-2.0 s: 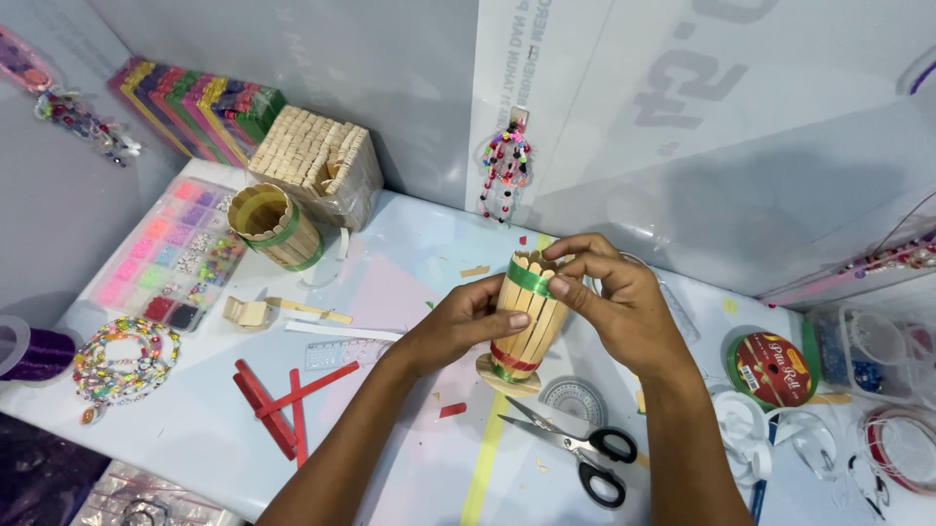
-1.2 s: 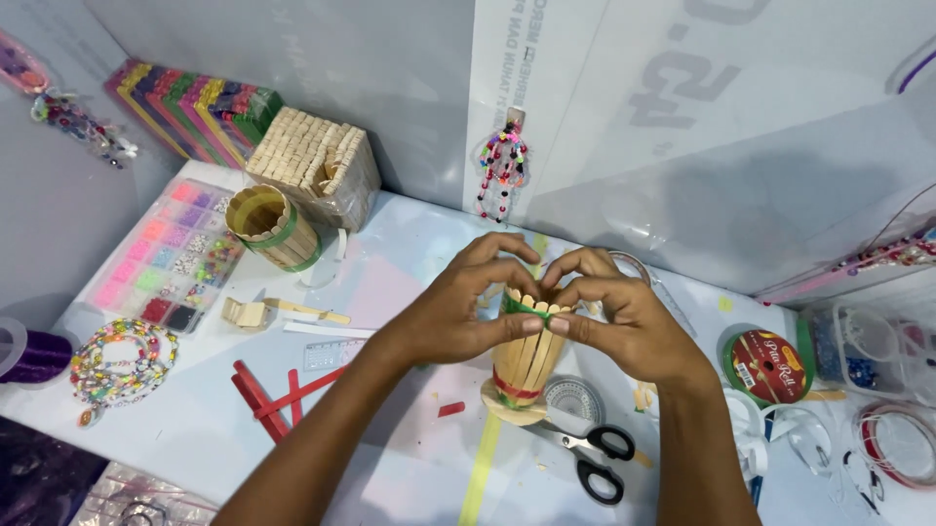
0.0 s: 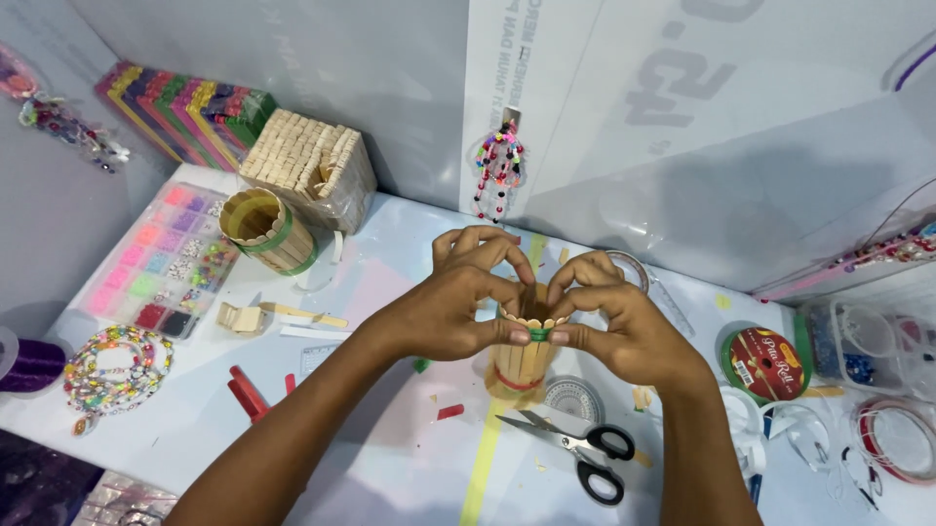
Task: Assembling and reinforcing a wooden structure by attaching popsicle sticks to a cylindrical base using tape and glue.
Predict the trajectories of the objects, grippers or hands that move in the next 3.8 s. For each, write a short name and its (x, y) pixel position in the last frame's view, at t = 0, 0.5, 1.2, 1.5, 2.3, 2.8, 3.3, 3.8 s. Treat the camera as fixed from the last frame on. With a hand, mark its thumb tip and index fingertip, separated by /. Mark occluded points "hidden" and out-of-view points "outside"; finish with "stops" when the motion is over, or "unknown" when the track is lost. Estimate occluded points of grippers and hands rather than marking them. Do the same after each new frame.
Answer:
left hand: (535, 342)/(507, 332) (535, 339)/(506, 335) (541, 335)/(513, 323) (539, 319)/(508, 318) (533, 317)/(512, 314) (535, 321)/(514, 314) stops
right hand: (544, 336)/(551, 338) (538, 339)/(545, 338) (543, 338)/(548, 336) (529, 329)/(536, 325) (544, 322)/(551, 326) stops

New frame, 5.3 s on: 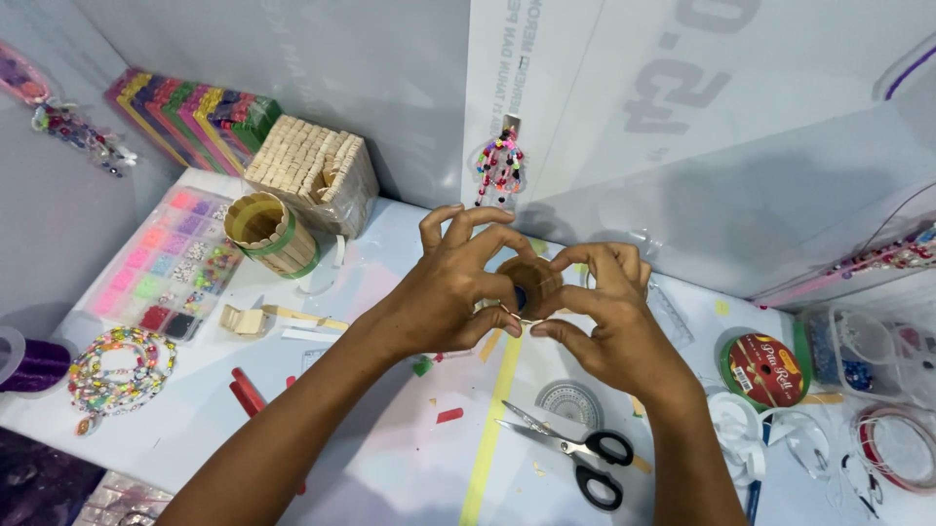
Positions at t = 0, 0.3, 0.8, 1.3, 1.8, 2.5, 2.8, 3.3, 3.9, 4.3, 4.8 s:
popsicle stick cup with green and red bands and round base: (528, 289) (530, 290) (535, 286) (477, 249) (428, 230) (426, 235) stops
clear plastic set square: (670, 314) (670, 314) (670, 314) (668, 315) (668, 315) (653, 339) (593, 325) (582, 324) (582, 343) (564, 363) (563, 349)
left hand: (528, 331)/(505, 315) (524, 332)/(513, 303) (518, 322)/(512, 296) (468, 282)/(461, 265) (422, 264)/(423, 239) (394, 259)/(424, 232) (479, 333)/(505, 314) (505, 346)/(516, 332) (508, 354)/(512, 339) (521, 368)/(518, 371) (507, 338)/(515, 341)
right hand: (536, 326)/(540, 321) (539, 321)/(545, 324) (537, 320)/(545, 316) (616, 278)/(625, 246) (659, 347)/(686, 312) (684, 323)/(685, 314) (615, 345)/(618, 343) (608, 364)/(625, 336) (597, 366)/(605, 350) (562, 387)/(564, 382) (590, 373)/(596, 370)

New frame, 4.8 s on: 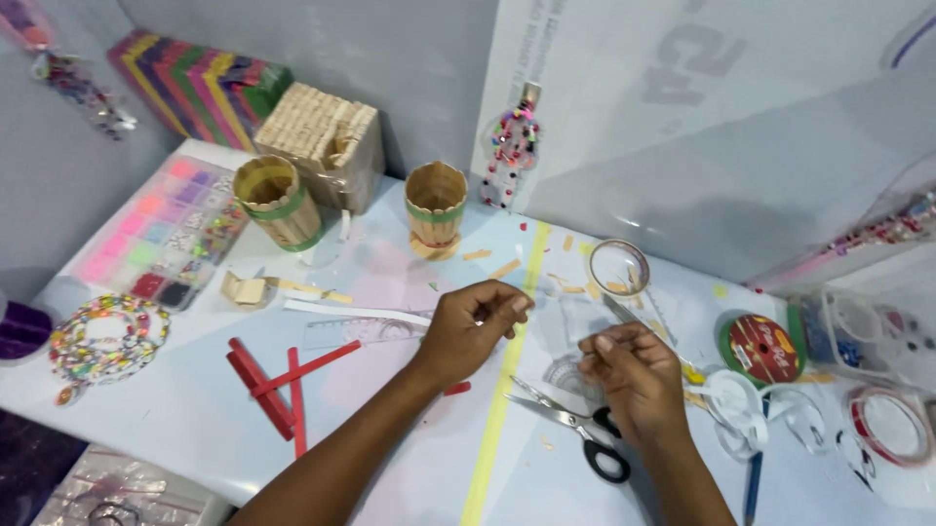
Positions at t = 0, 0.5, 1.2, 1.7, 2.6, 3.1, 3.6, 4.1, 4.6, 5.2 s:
popsicle stick cup with green and red bands and round base: (436, 207) (436, 207) (436, 207) (436, 207) (436, 207) (435, 205) (476, 243) (515, 286) (512, 300) (508, 293)
clear plastic set square: (573, 321) (578, 319) (694, 328) hidden hidden (684, 319) stops
yellow utility knife: (655, 342) (655, 342) (655, 342) (649, 328) (645, 310) (641, 308) (614, 327) (631, 340) stops
left hand: (522, 304)/(528, 309) (515, 297)/(519, 302) (490, 270)/(493, 280) (440, 244)/(448, 250) (388, 176)/(400, 167) (447, 211)/(439, 203) (452, 213)/(452, 218) (503, 247)/(495, 259) (515, 275)/(494, 276) (509, 266)/(488, 272)
right hand: (600, 344)/(606, 341) (603, 336)/(607, 334) (734, 340)/(704, 314) (643, 331)/(643, 318) (652, 341)/(644, 289) (648, 324)/(642, 290) (624, 338)/(615, 313) (516, 313)/(515, 260) (504, 315)/(497, 290) (503, 318)/(505, 279)

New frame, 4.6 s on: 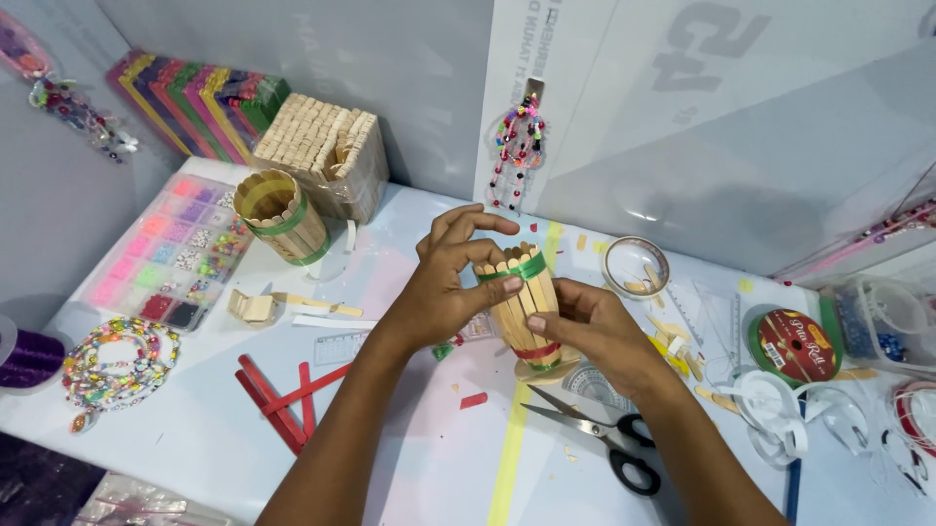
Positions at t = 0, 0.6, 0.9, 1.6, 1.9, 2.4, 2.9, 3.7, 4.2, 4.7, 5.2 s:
popsicle stick cup with green and red bands and round base: (526, 308) (523, 301) (515, 281) (476, 238) (482, 235) (471, 220) (460, 232) (421, 224) stops
green ribbon roll with red label: (791, 345) (791, 345) (791, 345) (791, 345) (791, 345) (791, 345) (791, 345) (791, 345) (789, 342) (786, 340) (828, 302)
left hand: (528, 282)/(506, 284) (521, 273)/(499, 280) (495, 242)/(487, 245) (480, 234)/(431, 192) (478, 236)/(432, 191) (444, 217)/(398, 167) (463, 220)/(447, 215) (456, 230)/(446, 209) (447, 224)/(440, 207) (461, 229)/(456, 216) (460, 236)/(459, 216)
right hand: (518, 325)/(510, 298) (518, 327)/(518, 286) (506, 305)/(509, 262) (468, 248)/(468, 216) (467, 252)/(476, 216) (459, 247)/(488, 194) (457, 263)/(474, 199) (432, 264)/(444, 191) (726, 295)/(726, 277) (754, 364)/(791, 324) (787, 313)/(877, 269)

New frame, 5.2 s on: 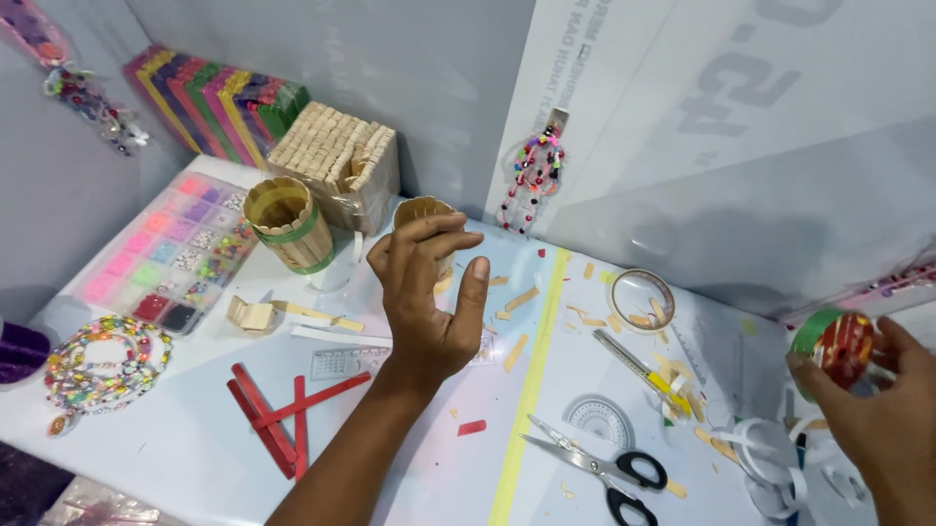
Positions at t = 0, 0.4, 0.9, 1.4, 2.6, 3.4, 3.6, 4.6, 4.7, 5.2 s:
green ribbon roll with red label: (835, 352) (632, 295) (551, 285) (574, 294) (585, 322) (608, 325) (602, 322) (631, 317) (631, 313) (604, 319)
left hand: (478, 262)/(478, 242) (568, 318)/(560, 281) (527, 273)/(518, 245) (540, 285)/(538, 233) (544, 330)/(590, 275) (574, 323)/(594, 271) (568, 320)/(589, 273) (555, 310)/(552, 288) (556, 310)/(553, 290) (551, 295)/(565, 296)
right hand: (793, 359)/(885, 321) (583, 341)/(662, 246) (583, 331)/(597, 273) (598, 321)/(586, 264) (588, 338)/(603, 324) (585, 327)/(587, 300) (581, 337)/(582, 307) (634, 329)/(636, 299) (630, 328)/(633, 295) (574, 342)/(578, 307)

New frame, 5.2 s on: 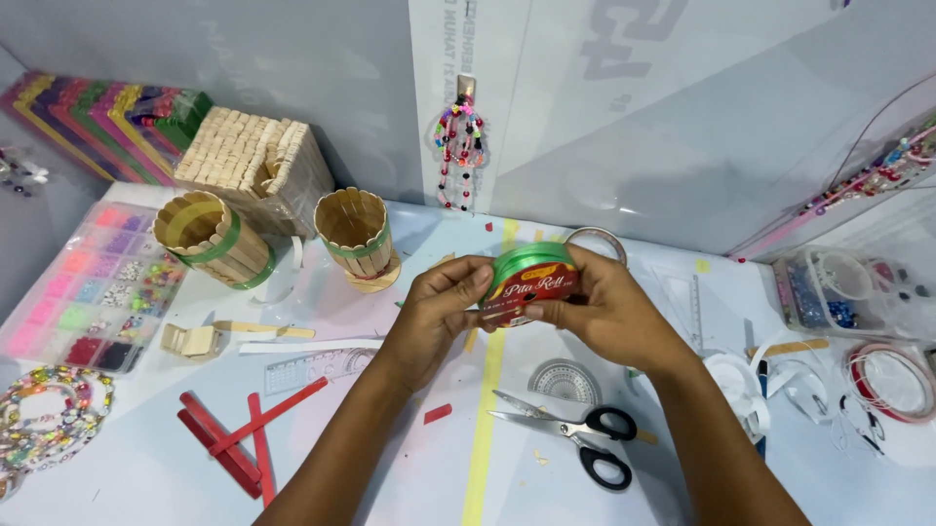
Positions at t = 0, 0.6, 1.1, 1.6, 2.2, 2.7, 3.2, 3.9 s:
green ribbon roll with red label: (528, 283) (717, 265) (733, 310) stops
tan strip of tape backing: (471, 339) (479, 330) (484, 325) (460, 256) (473, 258) (477, 270) (476, 272) (517, 258)
tan strip of tape backing: hidden (474, 277) (474, 277) (474, 277) (514, 238) (499, 262) (502, 263) (529, 257)
left hand: (489, 268)/(507, 266) (478, 322)/(465, 303) (461, 327)/(473, 327) (455, 261)/(456, 252) (473, 280)/(473, 263) (493, 287)/(493, 287) (498, 283)/(498, 291) (498, 314)/(444, 327)
right hand: (519, 311)/(520, 275) (747, 245)/(738, 230) (774, 310)/(784, 287) (514, 286)/(502, 275) (529, 258)/(529, 248) (506, 282)/(505, 268) (509, 279)/(504, 269) (536, 262)/(537, 260)

